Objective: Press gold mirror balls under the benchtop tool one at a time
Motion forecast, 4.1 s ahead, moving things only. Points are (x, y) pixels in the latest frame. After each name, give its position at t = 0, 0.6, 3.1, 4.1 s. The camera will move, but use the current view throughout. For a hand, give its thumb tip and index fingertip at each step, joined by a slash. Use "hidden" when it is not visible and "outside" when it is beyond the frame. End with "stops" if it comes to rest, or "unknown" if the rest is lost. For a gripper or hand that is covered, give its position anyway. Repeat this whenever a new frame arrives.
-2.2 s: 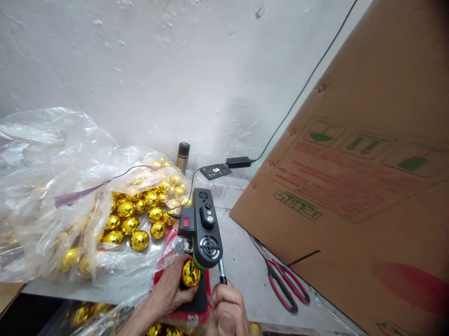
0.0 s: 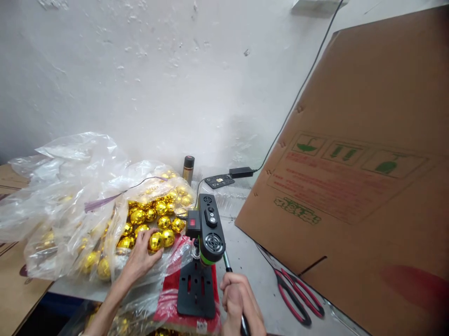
gold mirror ball: (156, 242) (189, 271) (199, 277) hidden
metal press lever with black grip: hidden (232, 264) (229, 278) (228, 269)
left hand: (159, 248)/(159, 232) (196, 272)/(188, 259) (201, 290)/(203, 270) (166, 254)/(171, 243)

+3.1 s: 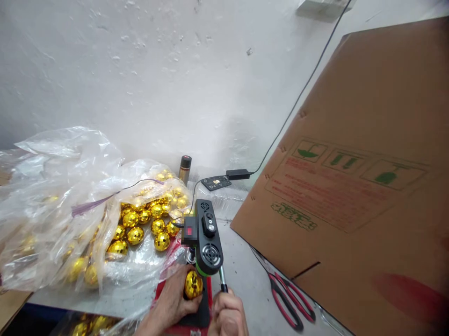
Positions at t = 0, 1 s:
left hand: (194, 296)/(197, 275) (159, 259)/(165, 247)
right hand: (228, 318)/(208, 324) (229, 299)/(215, 320)

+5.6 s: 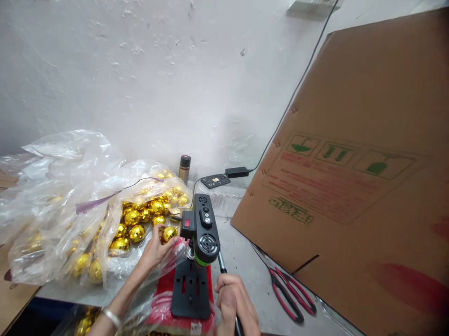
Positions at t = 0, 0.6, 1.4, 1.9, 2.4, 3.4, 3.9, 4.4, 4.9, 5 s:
gold mirror ball: (170, 234) (186, 276) (192, 281) (193, 284) (194, 283) (195, 281) (190, 292) hidden hidden hidden
gold mirror ball: (159, 221) (159, 221) (159, 221) (159, 221) (159, 221) (159, 221) (159, 221) (161, 228) (175, 266) (178, 274)
metal press lever with black grip: hidden (224, 270) (225, 271) (224, 276) (223, 280) (220, 283) (224, 264) stops
left hand: (174, 235)/(169, 227) (186, 286)/(187, 264) (193, 293)/(196, 268) (193, 297)/(197, 268) (194, 297)/(197, 272) (195, 295)/(198, 272) (191, 315)/(190, 279) (171, 223)/(163, 220) unknown

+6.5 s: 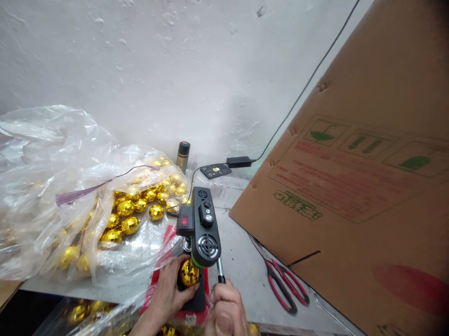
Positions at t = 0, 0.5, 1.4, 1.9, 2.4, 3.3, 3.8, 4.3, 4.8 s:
gold mirror ball: (156, 212) (156, 212) (156, 212) (154, 214) (160, 252) (191, 273) stops
metal press lever with black grip: (222, 279) (220, 279) (227, 270) hidden hidden hidden hidden (221, 279) (221, 280)
left hand: (191, 283)/(188, 262) (191, 282)/(189, 260) (190, 285)/(186, 261) (160, 221)/(156, 212) (163, 242)/(163, 237) (191, 281)/(187, 258) stops
right hand: (222, 306)/(205, 315) (228, 307)/(207, 316) (230, 290)/(215, 313) unknown

